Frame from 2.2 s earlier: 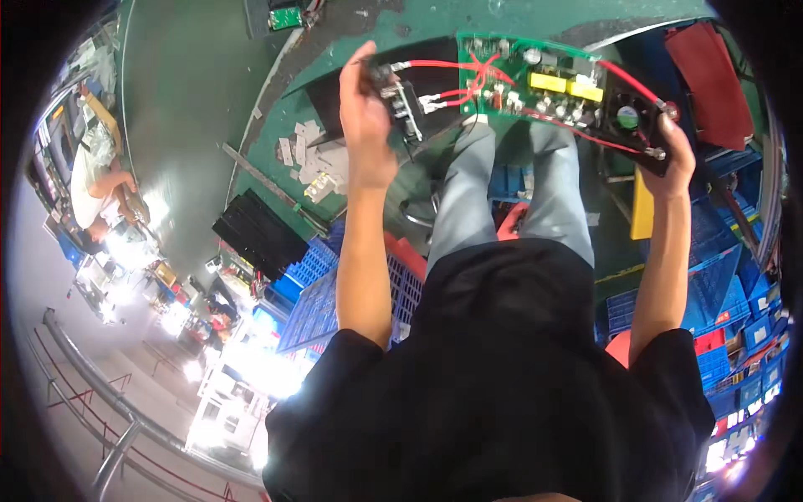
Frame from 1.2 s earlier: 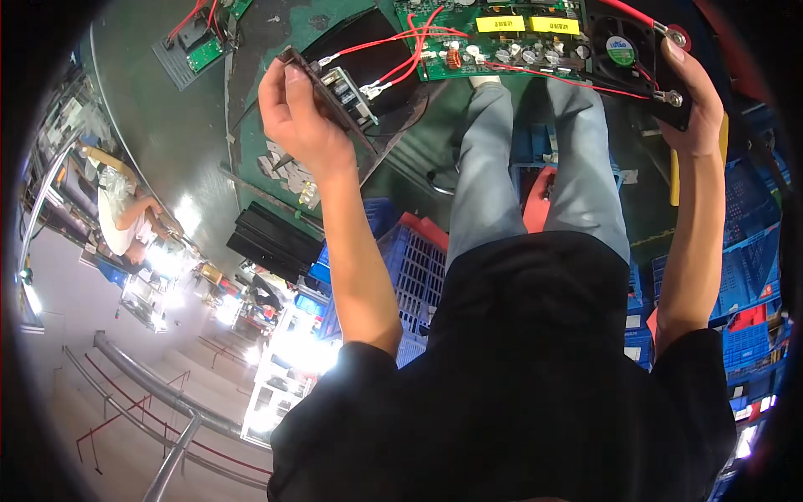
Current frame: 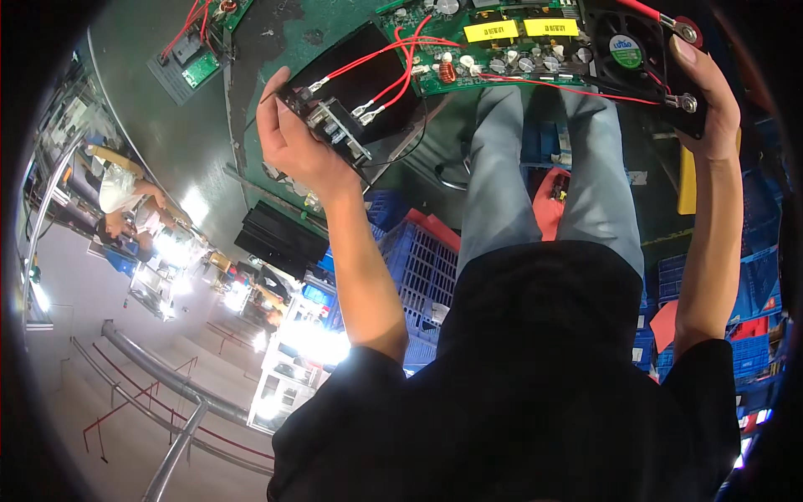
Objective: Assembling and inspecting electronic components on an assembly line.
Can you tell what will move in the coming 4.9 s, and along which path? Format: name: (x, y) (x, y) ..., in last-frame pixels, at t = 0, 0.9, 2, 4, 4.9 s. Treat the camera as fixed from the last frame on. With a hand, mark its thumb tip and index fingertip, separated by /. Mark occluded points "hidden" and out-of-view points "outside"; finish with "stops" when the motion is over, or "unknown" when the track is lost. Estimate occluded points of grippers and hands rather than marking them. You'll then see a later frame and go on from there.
green circuit board assembly with fan and end panels: (496, 44) (495, 47) (478, 38) (476, 63) (505, 50)
left hand: (282, 98)/(287, 70) (278, 104)/(282, 73) (287, 120)/(282, 87) (270, 120)/(271, 77) (278, 115)/(265, 86)
right hand: (690, 50)/(660, 35) (700, 61)/(667, 35) (689, 72)/(652, 19) (716, 157)/(715, 142) (712, 142)/(709, 128)

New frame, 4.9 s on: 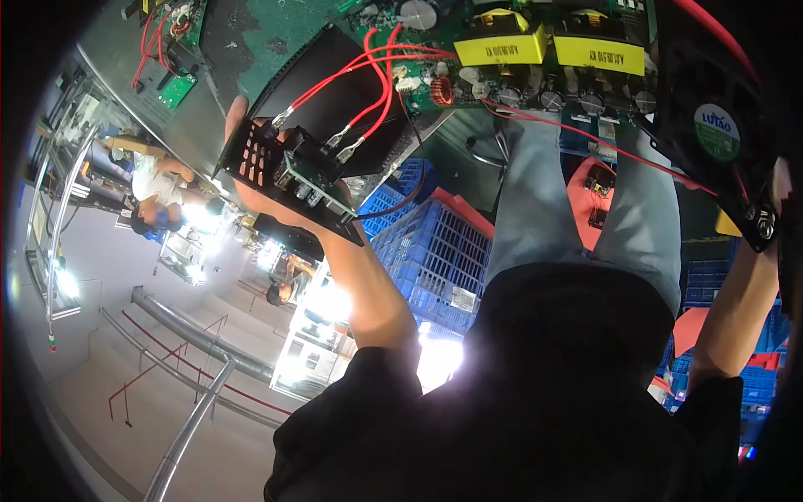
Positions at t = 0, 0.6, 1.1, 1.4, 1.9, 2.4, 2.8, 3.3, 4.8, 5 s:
green circuit board assembly with fan and end panels: (514, 56) (489, 53) (445, 21) (453, 32) (418, 40) (462, 51) (459, 42) (314, 104) (356, 167) (314, 230)
black metal housing: (333, 100) (333, 100) (333, 100) (333, 100) (333, 100) (333, 100) (333, 100) (333, 100) (297, 129) (290, 137)
left hand: (252, 141)/(239, 103) (235, 161)/(239, 102) (272, 135)/(255, 101) (277, 129)/(260, 98) (267, 126)/(253, 90) (261, 142)/(253, 99) (252, 143)/(250, 103) (270, 135)/(261, 94) (247, 134)/(248, 117) (244, 140)/(253, 121)
right hand: (771, 206)/(773, 191) (763, 143)/(774, 159) (712, 37)/(731, 58) (700, 33)/(707, 38) (768, 151)/(726, 78) (769, 191)/(737, 114) (763, 180)/(734, 108) (727, 132)/(673, 38) unknown

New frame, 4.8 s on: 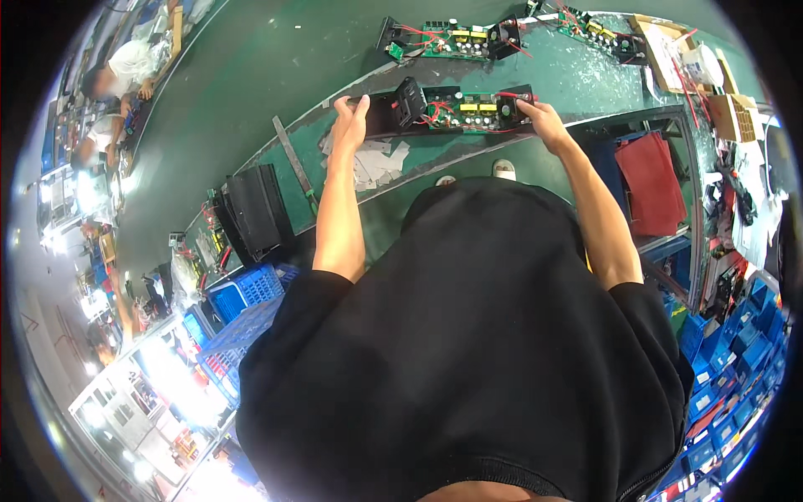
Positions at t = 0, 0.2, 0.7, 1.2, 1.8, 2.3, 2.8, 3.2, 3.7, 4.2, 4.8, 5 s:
green circuit board assembly with fan and end panels: (470, 112) (475, 106) (422, 96) (390, 104) (396, 106) (411, 107) (318, 81) (280, 67) (268, 57) stops
black metal housing: (386, 115) (385, 114) (418, 112) (407, 116) (409, 118) (415, 121) (322, 92) (286, 74) (272, 64) stops
green circuit board assembly with red wires: (452, 41) (452, 41) (452, 41) (452, 41) (452, 41) (452, 41) (452, 41) (452, 41) (452, 41) (442, 48) (426, 103) (439, 90)
green circuit board assembly with fan and end panels: (592, 31) (592, 31) (592, 31) (592, 31) (592, 31) (592, 31) (592, 31) (592, 31) (592, 31) (592, 31) (592, 31) (574, 30)
left hand: (366, 97)/(346, 97) (368, 96)/(347, 100) (358, 99)/(355, 95) (360, 96)/(359, 93) (422, 123)/(430, 128) (405, 119)/(413, 126) (318, 101)/(329, 103) (285, 81)/(288, 80) (357, 52)/(361, 67) (394, 65)/(377, 62) (373, 125)/(353, 134) (395, 101)/(386, 106)
right hand: (520, 100)/(513, 103) (519, 98)/(510, 103) (494, 94)/(486, 102) (476, 98)/(477, 105) (535, 98)/(523, 100) (572, 95)/(559, 93) (602, 193)/(593, 191) (579, 267)/(571, 269) (595, 244)/(597, 247) (476, 55)/(489, 52) (547, 48)/(564, 47) (615, 44)/(631, 50)

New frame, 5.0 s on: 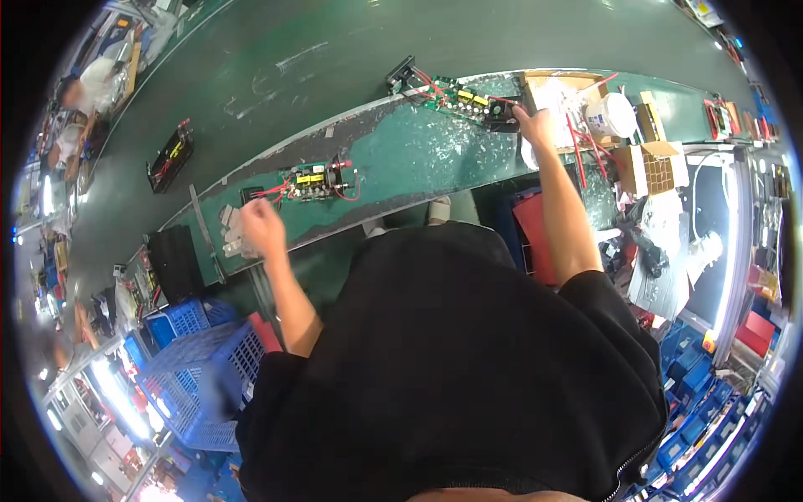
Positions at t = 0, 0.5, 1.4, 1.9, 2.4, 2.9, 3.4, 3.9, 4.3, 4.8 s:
green circuit board assembly with fan and end panels: (464, 100) (456, 115) (468, 112) (442, 145) (436, 150) (436, 155) (436, 154) (438, 152) (448, 149) (446, 152)
left hand: (268, 196)/(263, 199) (397, 174)/(391, 175) (389, 91)/(379, 85) (430, 174)/(421, 128) (423, 173)/(427, 134) (426, 174)/(427, 135) (425, 174)/(427, 138) (426, 173)/(428, 139) (425, 173)/(433, 133) (427, 174)/(435, 134)
right hand: (518, 109)/(540, 112) (508, 126)/(507, 116) (533, 134)/(531, 124) (457, 152)/(451, 119) (452, 163)/(432, 130) (448, 172)/(434, 133) (447, 169)/(433, 135) (446, 164)/(432, 133) (463, 169)/(458, 121) (462, 169)/(453, 131)

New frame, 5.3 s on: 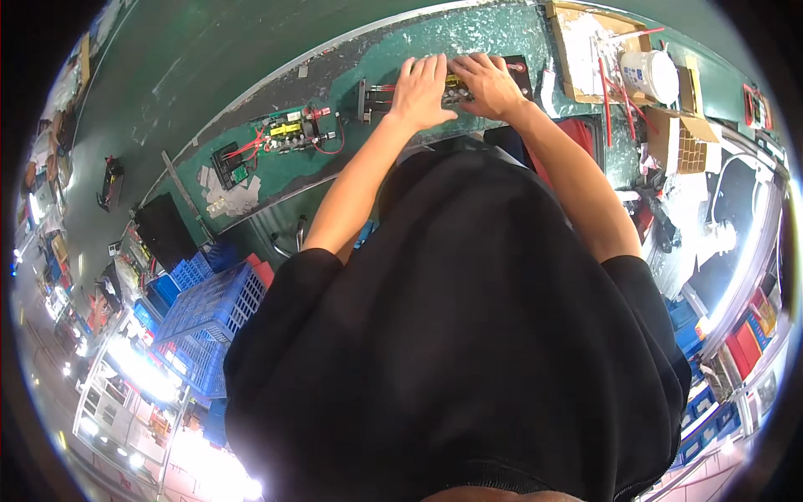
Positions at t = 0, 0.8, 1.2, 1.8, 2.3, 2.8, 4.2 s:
right hand: (467, 101)/(455, 60) (461, 97)/(454, 62) (476, 101)/(453, 63) (485, 97)/(454, 63) (484, 93)/(454, 63) (476, 97)/(453, 63) (463, 102)/(453, 63)

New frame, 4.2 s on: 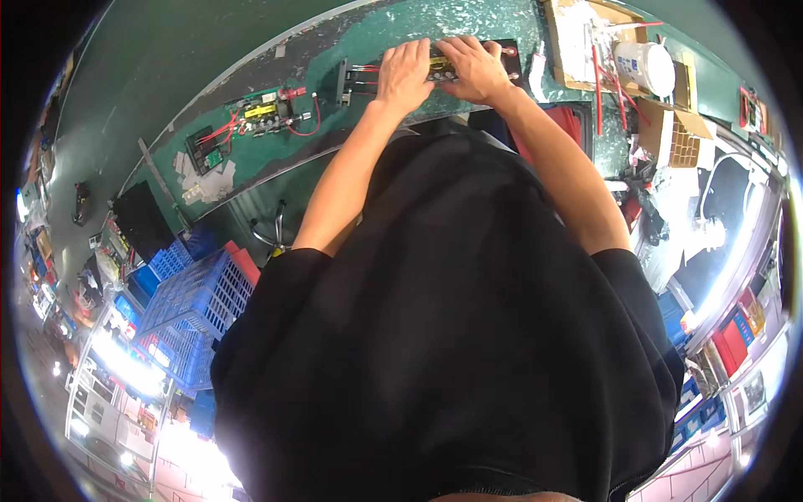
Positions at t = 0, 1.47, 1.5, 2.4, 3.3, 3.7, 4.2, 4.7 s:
green circuit board assembly with fan and end panels: (437, 69) (437, 66) (436, 66) (429, 65) (421, 67) (414, 65) (414, 65) (426, 69)
left hand: (436, 81)/(431, 40) (466, 114)/(466, 87) (472, 114)/(473, 88) (457, 79)/(457, 68) (380, 79)/(373, 71) (358, 69)/(347, 60) (362, 71)/(351, 64) (377, 76)/(370, 68)
right hand: (450, 82)/(441, 42) (489, 112)/(490, 106) (490, 110)/(489, 104) (478, 108)/(478, 104) (437, 81)/(438, 75) (435, 80)/(437, 76) (436, 81)/(442, 79) (449, 77)/(444, 63)

